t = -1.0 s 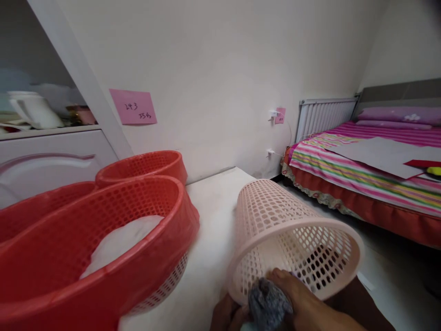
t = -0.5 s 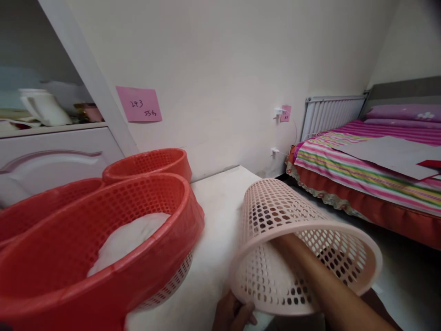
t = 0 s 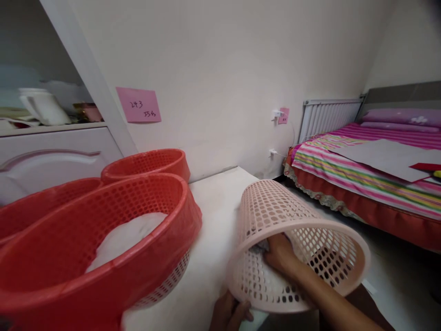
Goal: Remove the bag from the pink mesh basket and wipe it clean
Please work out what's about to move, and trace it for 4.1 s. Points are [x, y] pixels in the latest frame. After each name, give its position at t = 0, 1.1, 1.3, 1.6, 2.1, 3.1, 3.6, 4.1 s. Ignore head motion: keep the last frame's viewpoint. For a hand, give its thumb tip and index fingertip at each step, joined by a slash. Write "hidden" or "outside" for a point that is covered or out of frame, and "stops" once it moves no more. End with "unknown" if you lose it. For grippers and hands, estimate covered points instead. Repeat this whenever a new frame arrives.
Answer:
pink mesh basket: [291, 243] [277, 238] [280, 240] [280, 239] [285, 241] [287, 238] [294, 241] [293, 241]
grey cleaning cloth: [260, 247] hidden hidden [263, 283] [266, 287] [271, 294] [267, 270] [264, 253]
left hand: [247, 300]/[249, 310] [241, 296]/[244, 305] [247, 300]/[249, 303] [251, 305]/[252, 302] [247, 296]/[246, 296] [243, 292]/[247, 295] [249, 296]/[250, 300] [248, 295]/[250, 308]

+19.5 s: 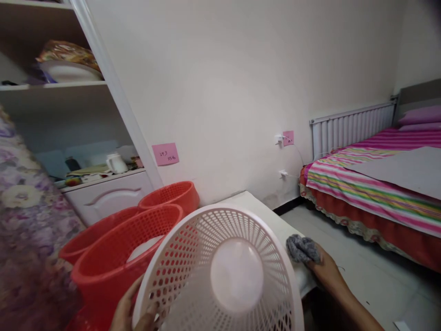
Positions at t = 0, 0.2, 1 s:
pink mesh basket: hidden [222, 270] [229, 265]
grey cleaning cloth: [303, 248] [296, 242] [294, 254]
right hand: [309, 259]/[302, 242] [310, 256]/[289, 236] [306, 270]/[289, 246]

